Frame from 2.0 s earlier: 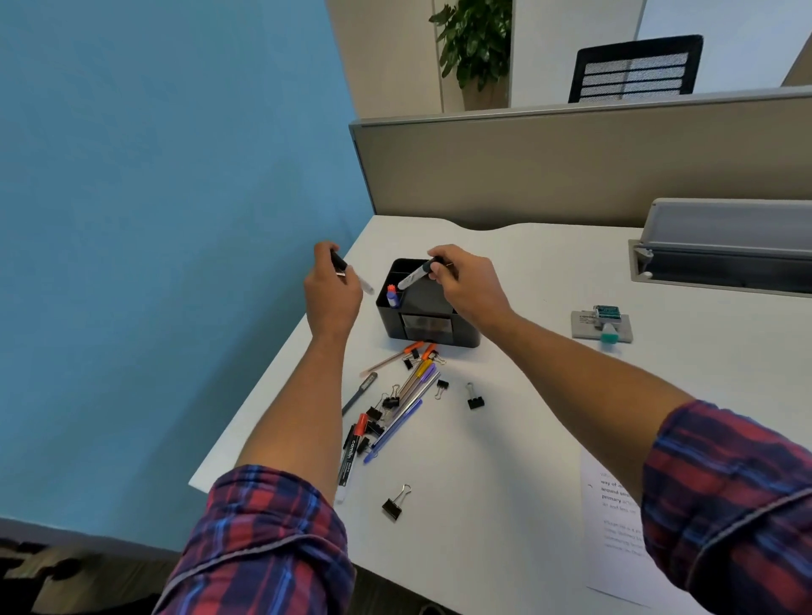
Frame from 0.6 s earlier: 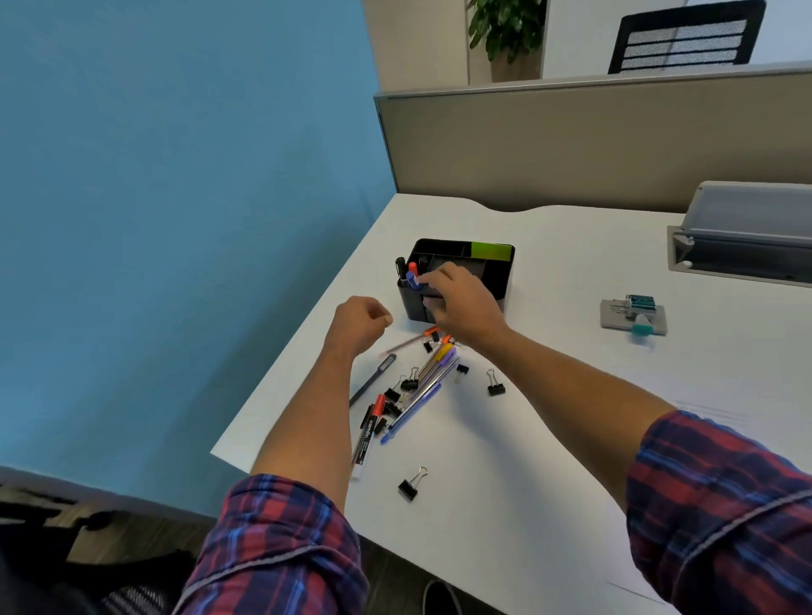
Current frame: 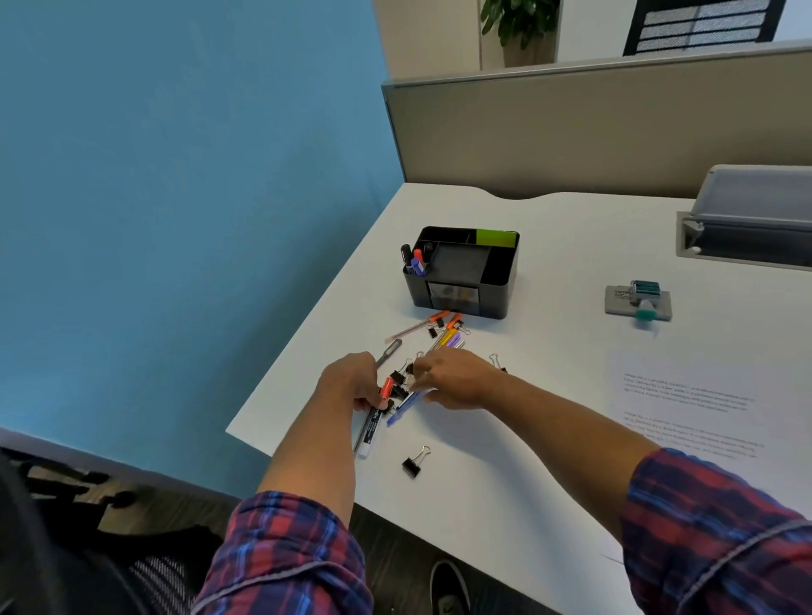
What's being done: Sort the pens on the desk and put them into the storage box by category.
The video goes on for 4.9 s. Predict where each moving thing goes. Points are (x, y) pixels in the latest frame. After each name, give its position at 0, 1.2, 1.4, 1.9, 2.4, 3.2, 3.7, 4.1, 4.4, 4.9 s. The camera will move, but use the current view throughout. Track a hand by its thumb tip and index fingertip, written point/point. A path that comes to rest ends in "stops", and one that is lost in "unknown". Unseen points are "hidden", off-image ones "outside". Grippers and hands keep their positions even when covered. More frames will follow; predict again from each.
red-capped marker: (376, 416) (380, 365) (366, 332) (378, 351) (396, 318) (399, 251) (410, 261) stops
grey pen: (386, 354) (386, 354) (386, 354) (389, 355) (407, 330) (444, 279) (461, 224) (442, 234) (423, 231) (423, 231)
black ballpoint pen: (362, 432) (362, 432) (362, 432) (362, 432) (362, 432) (362, 432) (362, 432) (362, 432) (362, 432) (369, 393)
left hand: (383, 411)/(367, 404) (382, 347)/(380, 357) (370, 343)/(366, 347) (376, 367)/(374, 363) (412, 329)/(407, 334) (398, 242)/(398, 251) (405, 266)/(404, 272) (404, 289)/(396, 295) (397, 356)/(375, 358) (386, 394)/(372, 387)
right hand: (426, 395)/(411, 385) (459, 383)/(443, 378) (460, 381)/(443, 378) (435, 365)/(426, 358) (413, 312)/(420, 323) (460, 267)/(460, 263) (481, 217)/(480, 211) (454, 221)/(454, 218) (455, 235)/(455, 222) (452, 358)/(451, 357)

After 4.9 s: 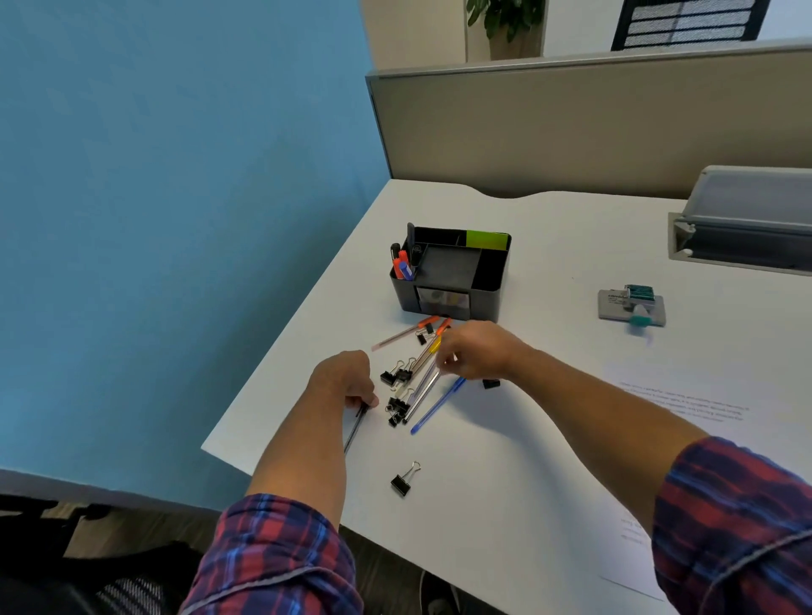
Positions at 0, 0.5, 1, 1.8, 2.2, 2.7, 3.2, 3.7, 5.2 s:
black ballpoint pen: (355, 426) (373, 360) (385, 221) (400, 231) (409, 242) (406, 244) stops
blue ballpoint pen: (439, 404) (435, 401) (430, 396) (460, 231) (441, 235) (425, 234) (426, 243) (424, 233) (416, 235)
left hand: (373, 406)/(358, 399) (388, 319)/(391, 317) (358, 198)/(360, 201) (388, 214)/(394, 212) (404, 233)/(411, 234) (399, 233)/(404, 234) (402, 234)/(407, 235) (402, 234)/(406, 233) (421, 357)/(418, 356)
right hand: (443, 368)/(441, 367) (466, 384)/(460, 378) (460, 376)/(452, 374) (490, 228)/(492, 227) (464, 220)/(460, 213) (438, 213)/(433, 208) (436, 235)/(429, 230) (429, 267)/(415, 229) (462, 387)/(424, 368)

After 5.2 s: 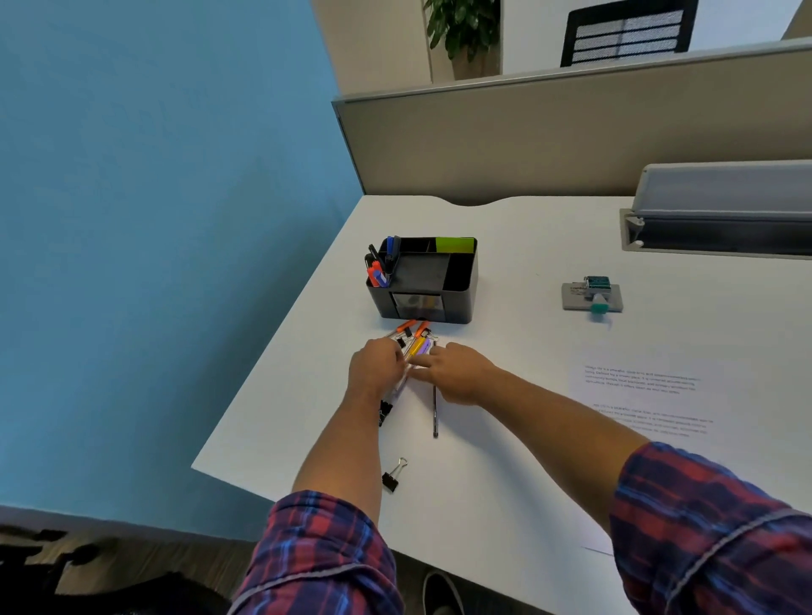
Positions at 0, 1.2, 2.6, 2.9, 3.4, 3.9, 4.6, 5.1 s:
yellow-capped pen: (415, 349) (401, 300) (378, 246) (381, 251) (391, 253) (385, 254) (383, 249) (394, 254)
purple-capped pen: (422, 351) (429, 370) (414, 246) (412, 254) (406, 238) (392, 242) stops
left hand: (401, 358)/(398, 359) (405, 305)/(402, 317) (371, 239)/(371, 239) (376, 250)/(381, 246) (372, 252)/(383, 250) (373, 252)/(381, 250) (373, 244)/(377, 239) (386, 253)/(381, 260)
right hand: (441, 383)/(405, 369) (432, 381)/(421, 377) (415, 242)/(413, 235) (406, 250)/(405, 242) (405, 231)/(407, 227) (394, 248)/(392, 250) (398, 269)/(390, 239) (397, 282)/(415, 296)

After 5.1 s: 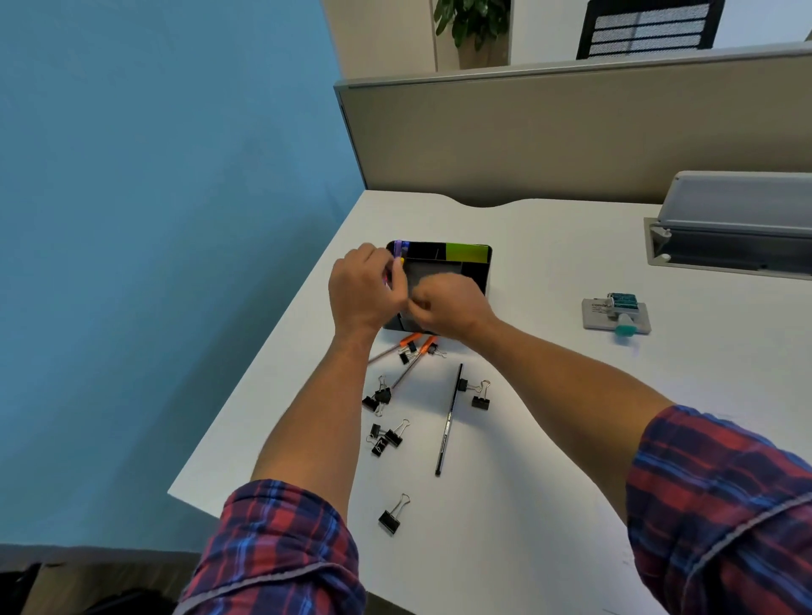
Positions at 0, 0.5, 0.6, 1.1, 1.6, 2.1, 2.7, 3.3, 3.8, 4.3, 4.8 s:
orange-capped pen: (393, 349) (393, 349) (397, 344) (402, 343) (399, 328) (387, 292) (348, 229) (363, 214) (377, 238) stops
orange-capped pen: (414, 363) (414, 363) (403, 375) (408, 385) (405, 356) (406, 306) (407, 257) (408, 235) (404, 231) (398, 251) (395, 249)
left hand: (393, 263)/(387, 271) (386, 338)/(386, 323) (385, 335)/(384, 323) (389, 345)/(391, 342) (400, 349)/(393, 334) (385, 303)/(392, 272) (341, 210)/(340, 208) (349, 198)/(344, 187) (380, 237)/(380, 235) (380, 245)/(380, 246) (374, 244)/(378, 241)
right hand: (405, 297)/(424, 313) (428, 371)/(399, 362) (429, 372)/(405, 363) (426, 375)/(412, 362) (438, 370)/(408, 357) (428, 316)/(423, 310) (410, 247)/(417, 247) (402, 228)/(408, 230) (408, 209)/(409, 212) (399, 246)/(399, 241) (396, 248)/(392, 246)

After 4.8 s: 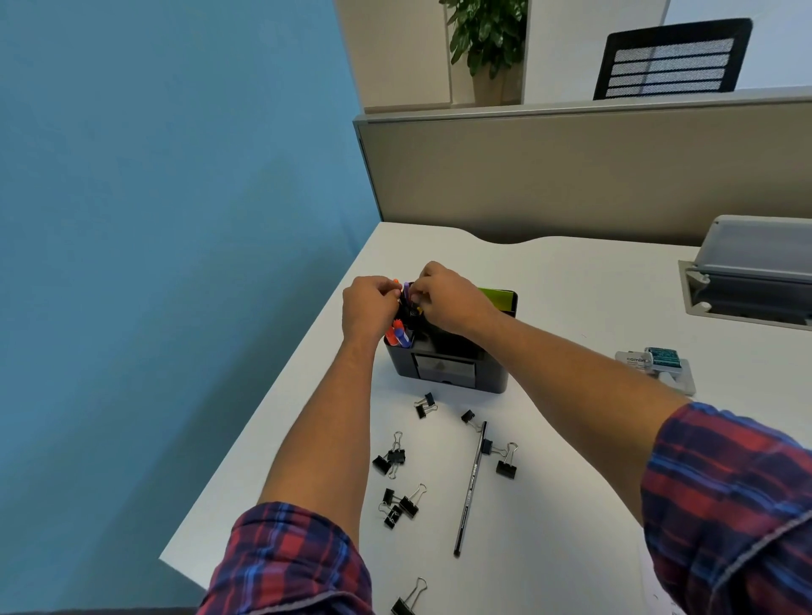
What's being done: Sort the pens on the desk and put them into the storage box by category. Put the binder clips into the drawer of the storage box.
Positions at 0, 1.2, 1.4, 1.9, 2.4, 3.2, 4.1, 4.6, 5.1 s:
silver and black pencil: (471, 488) (469, 487) (463, 489) (461, 407) (531, 315) (511, 346) (486, 362) stops
left hand: (392, 288)/(395, 285) (452, 373)/(455, 336) (440, 394)/(454, 350) (431, 378)/(452, 354) (432, 384)/(451, 353) (434, 387)/(451, 353) (432, 382)/(455, 355) (443, 389)/(453, 352) (445, 383)/(452, 349)
right hand: (415, 295)/(411, 291) (497, 459)/(463, 459) (491, 466)/(473, 468) (495, 398)/(483, 398) (550, 314)/(539, 314) (510, 340)/(506, 341) (440, 401)/(434, 393) (455, 389)/(459, 380) (441, 392)/(451, 374)

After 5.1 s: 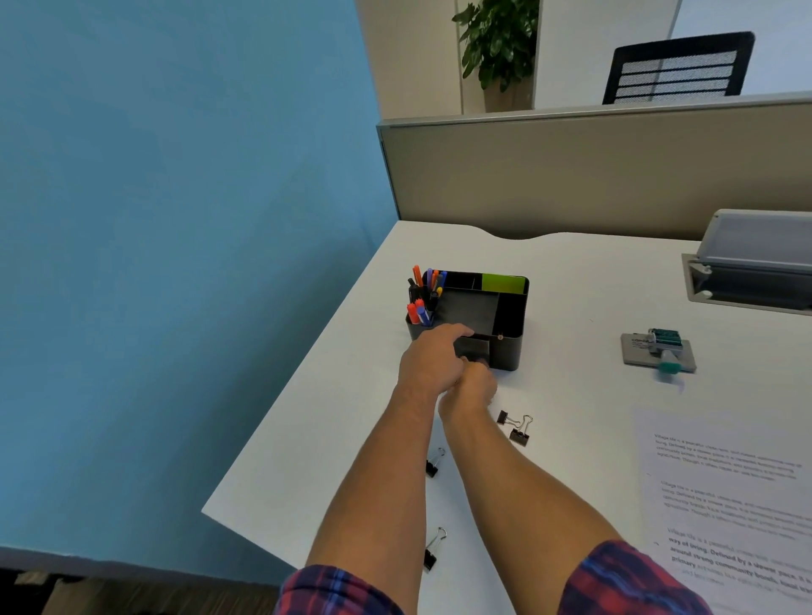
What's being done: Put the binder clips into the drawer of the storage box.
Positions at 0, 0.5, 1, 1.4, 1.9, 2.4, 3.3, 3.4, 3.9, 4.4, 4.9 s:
clear plastic drawer: (472, 353) (471, 358) (470, 357) (469, 373) (466, 380) (459, 384) (461, 387) stops
small black binder clip: hidden hidden (441, 402) (441, 402) (441, 402) hidden hidden hidden (439, 418) (451, 372) (443, 381)
small black binder clip: hidden hidden (450, 396) (450, 396) (450, 396) hidden hidden hidden hidden (464, 442) (481, 377)
left hand: (463, 355)/(469, 326) (448, 362)/(469, 328) (455, 364)/(475, 332) (438, 361)/(469, 328) (438, 362)/(457, 330) (441, 420)/(444, 405) (473, 453)/(467, 452) (479, 465)/(475, 451) (429, 426)/(430, 422) (445, 369)/(446, 370) (467, 390)/(462, 395)
right hand: (458, 367)/(467, 352) (453, 373)/(469, 363) (480, 369)/(474, 357) (477, 387)/(466, 389) (477, 396)/(462, 387) (472, 399)/(462, 384) (484, 427)/(481, 425) (482, 428)/(480, 424) (478, 435)/(446, 409) (465, 444)/(452, 430) (479, 375)/(476, 372)

